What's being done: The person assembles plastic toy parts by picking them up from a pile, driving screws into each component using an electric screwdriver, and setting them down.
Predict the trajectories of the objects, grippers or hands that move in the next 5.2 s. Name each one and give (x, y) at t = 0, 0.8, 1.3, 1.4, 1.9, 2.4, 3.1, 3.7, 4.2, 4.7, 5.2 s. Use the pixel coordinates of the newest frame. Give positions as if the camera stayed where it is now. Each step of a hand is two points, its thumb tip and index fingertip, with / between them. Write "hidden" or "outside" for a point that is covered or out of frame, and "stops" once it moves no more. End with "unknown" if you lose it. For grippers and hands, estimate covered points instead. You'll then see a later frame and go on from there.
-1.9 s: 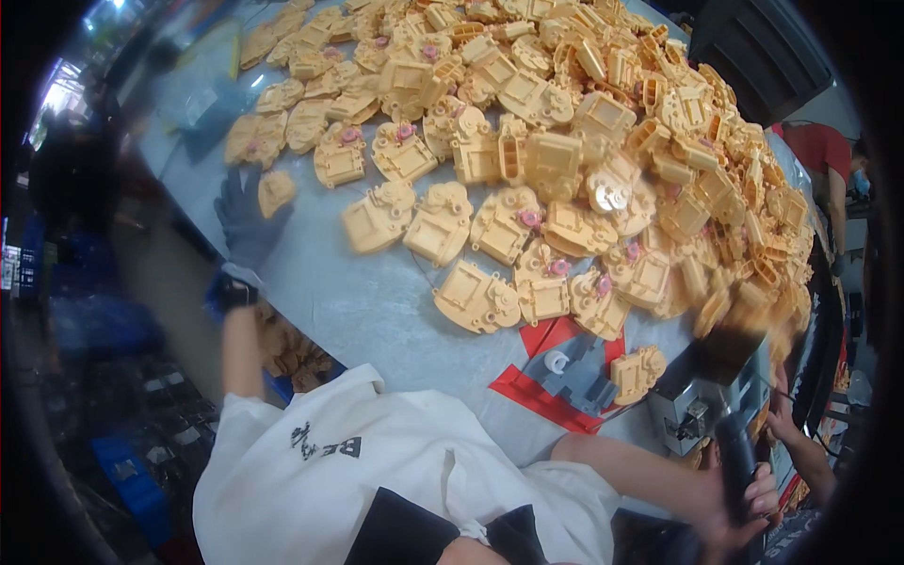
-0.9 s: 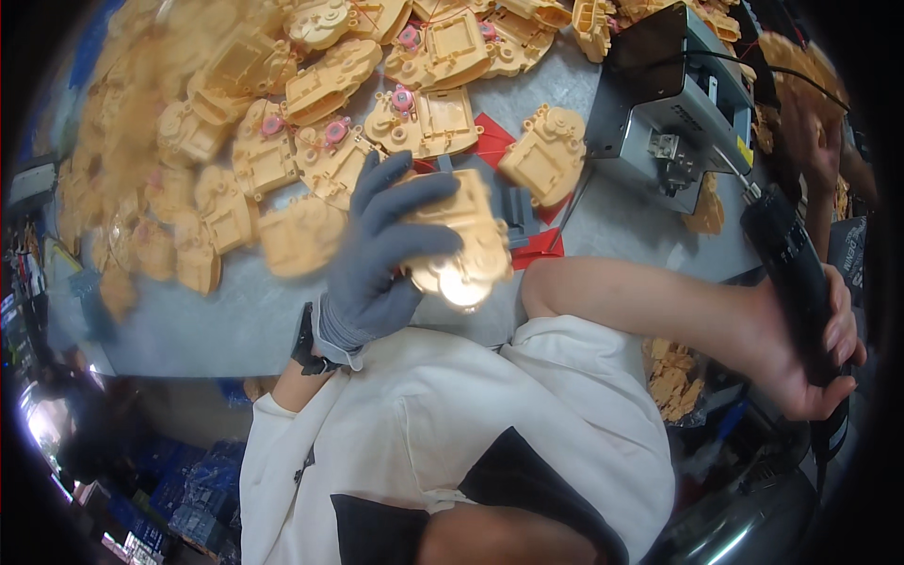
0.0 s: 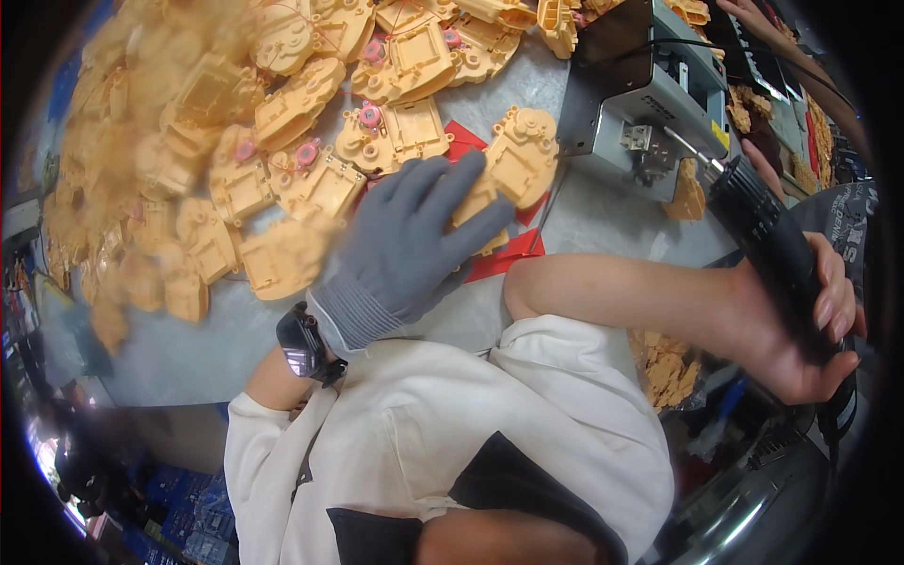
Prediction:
black electric screwdriver: (774, 251) (776, 254) (805, 254) (800, 223) (753, 224) (662, 356) (631, 324) (777, 203) (633, 383) (569, 346) (507, 369)
yellow plastic toy housing: (473, 215) (463, 191) (467, 218) (457, 216) (456, 217) (460, 221) (461, 228) (451, 221) (454, 210) (452, 215) (457, 218)
left hand: (454, 262)/(505, 202) (528, 351)/(438, 74) (476, 238)/(460, 176) (451, 259)/(440, 206) (436, 258)/(410, 192) (443, 268)/(416, 198) (448, 278)/(429, 213) (434, 269)/(412, 202) (436, 263)/(404, 189) (435, 269)/(420, 200) (445, 272)/(426, 204)
right hand: (843, 372)/(858, 332) (846, 372)/(857, 335) (816, 196)/(838, 203) (802, 171)/(823, 176) (735, 186)/(762, 173) (598, 323)/(685, 243) (515, 286)/(589, 263) (750, 151)/(777, 149) (509, 336)/(603, 260) (456, 319)/(528, 230) (420, 340)/(474, 297)

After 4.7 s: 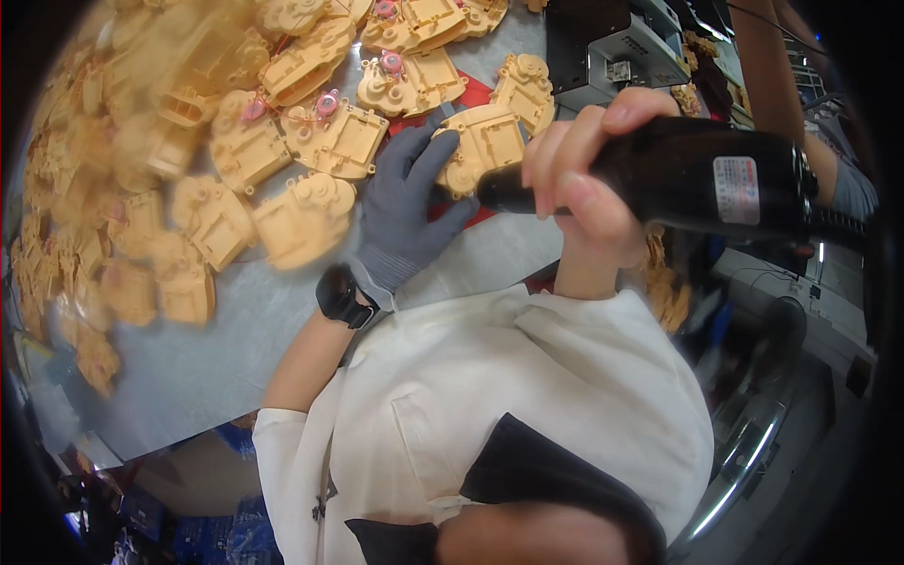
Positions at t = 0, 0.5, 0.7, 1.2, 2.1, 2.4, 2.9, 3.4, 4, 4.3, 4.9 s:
black electric screwdriver: (664, 175) (639, 189) (619, 189) (708, 168) (747, 131) (702, 104) (689, 151) (647, 144) (647, 146) (665, 102) (636, 49)
left hand: (463, 206)/(450, 134) (474, 206)/(456, 138) (475, 208)/(458, 137) (469, 206)/(449, 143) (472, 206)/(450, 139) (465, 202)/(444, 132) (463, 204)/(447, 142) (448, 195)/(452, 168) (451, 191)/(452, 167) (457, 192)/(430, 132) (466, 195)/(429, 125)
right hand: (565, 183)/(613, 100) (537, 209)/(595, 143) (536, 217)/(585, 142) (683, 174)/(718, 116) (732, 95)/(759, 88) (676, 80)/(695, 67) (684, 152)/(710, 71) (631, 152)/(649, 45) (603, 169)/(636, 48) (630, 108)/outside (562, 57)/outside

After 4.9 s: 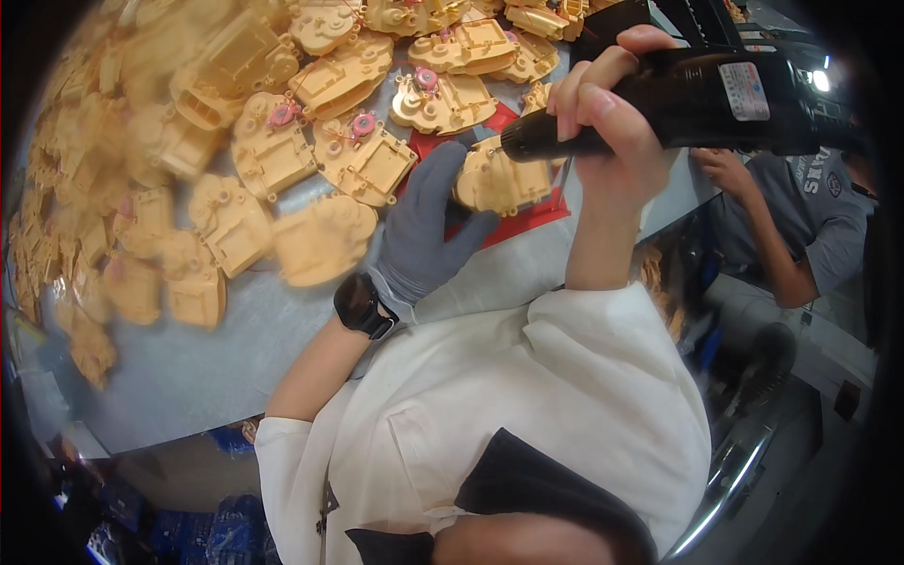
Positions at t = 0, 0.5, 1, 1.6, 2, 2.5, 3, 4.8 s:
black electric screwdriver: (671, 106) (651, 104) (637, 102) (618, 119) (612, 124) (608, 127) (593, 138) (642, 160)
yellow plastic toy housing: (503, 177) (499, 176) (500, 183) (532, 176) (241, 461) hidden hidden hidden
left hand: (485, 218)/(456, 148) (493, 229)/(460, 145) (503, 224)/(469, 145) (516, 184)/(483, 122) (244, 473)/(235, 465) (116, 238)/(31, 251) (576, 140)/(599, 76) (565, 126)/(556, 90)
right hand: (604, 105)/(619, 25) (598, 110)/(618, 40) (566, 112)/(584, 44) (762, 149)/(738, 80) outside outside outside (628, 134)/(671, 115)

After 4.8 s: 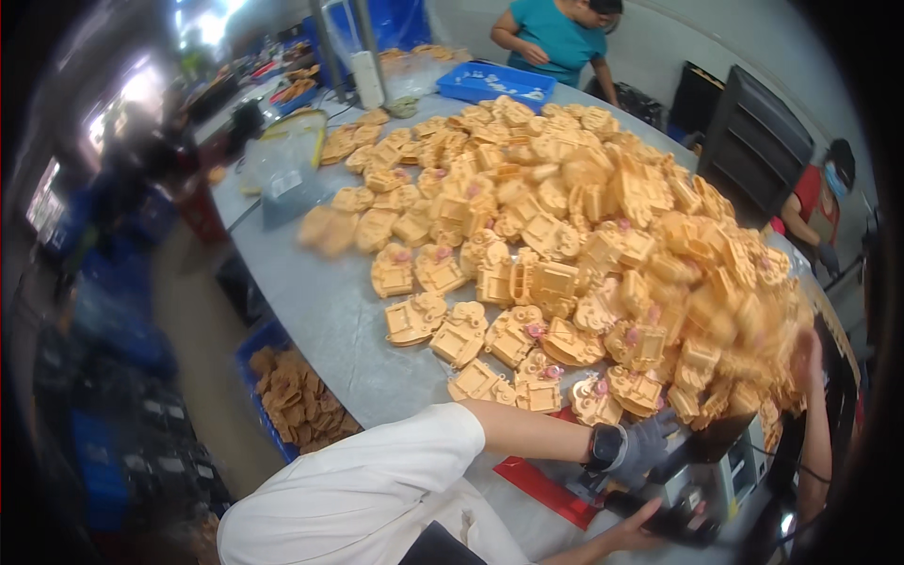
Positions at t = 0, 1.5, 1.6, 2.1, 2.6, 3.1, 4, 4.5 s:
yellow plastic toy housing: hidden (532, 389) (533, 396) (580, 467) (582, 469) (587, 461) stops
left hand: (642, 482)/(659, 458) (538, 374)/(541, 369) (525, 380)/(532, 369) (543, 458)/(571, 470) (544, 471)/(586, 461) (580, 457)/(590, 434) (592, 452)/(602, 429) (597, 445)/(599, 422)
right hand: (667, 496)/(705, 500) (643, 505)/(688, 522) (649, 496)/(698, 512) (643, 499)/(689, 514) (646, 503)/(693, 518) (647, 503)/(694, 514) (645, 505)/(687, 518) (649, 497)/(695, 517)

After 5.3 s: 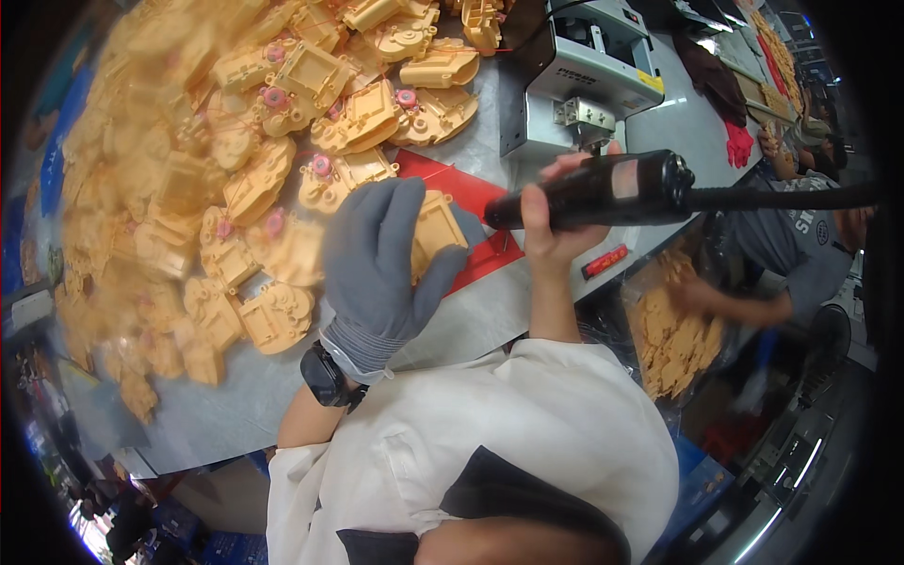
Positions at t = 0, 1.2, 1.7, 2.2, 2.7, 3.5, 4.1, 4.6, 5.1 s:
black electric screwdriver: (593, 194) (572, 188) (594, 188) (705, 106) (709, 111) (699, 101) (706, 110) (747, 190) (702, 101)
yellow plastic toy housing: (431, 236) (417, 248) (400, 246) (395, 249) (390, 252) (384, 256) (388, 258) stops
left hand: (446, 246)/(414, 180) (390, 278)/(354, 235) (403, 274)/(360, 233) (393, 271)/(363, 229) unknown
right hand: (522, 193)/(607, 143) (508, 183)/(582, 137) (541, 171)/(609, 144) (662, 76)/(704, 76) (674, 74)/(726, 69) (664, 78)/(709, 69) (677, 69)/(715, 71) (728, 138)/(768, 133) (672, 61)/(708, 65)

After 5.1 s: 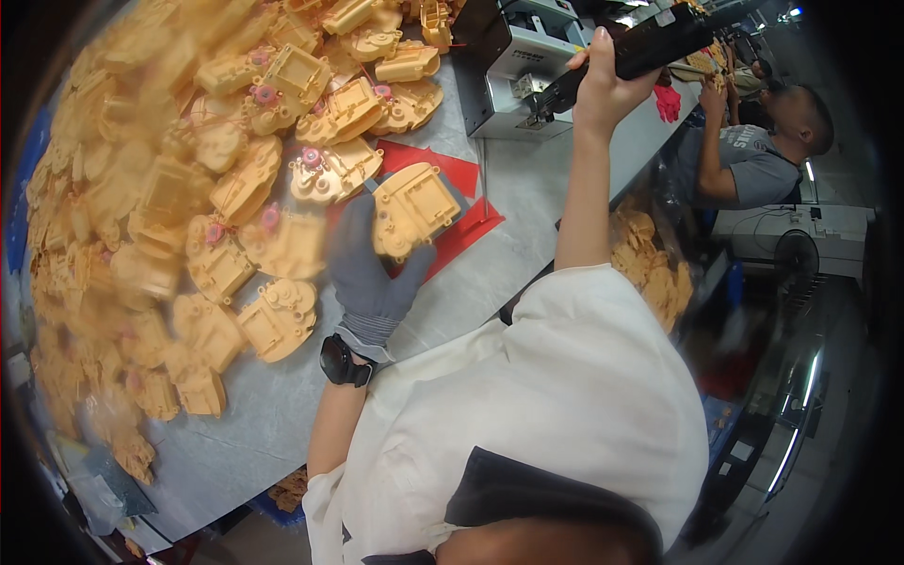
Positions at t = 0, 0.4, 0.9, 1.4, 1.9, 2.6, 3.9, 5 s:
black electric screwdriver: (629, 58) (619, 117) (569, 146) (566, 153) (652, 72) (560, 206) (660, 80) (629, 87)
yellow plastic toy housing: (414, 209) (409, 218) (397, 230) (389, 219) (418, 214) (383, 227) (396, 214) (398, 211)
left hand: (424, 248)/(370, 200) (425, 252)/(368, 200) (429, 251)/(369, 198) (408, 237)/(368, 192) (388, 238)/(361, 201) unknown
right hand: (601, 32)/(629, 30) (577, 101)/(601, 77) (485, 149)/(529, 86) (468, 162)/(516, 113) (619, 43)/(648, 39) (450, 224)/(481, 138) (624, 42)/(665, 38) (586, 73)/(618, 52)

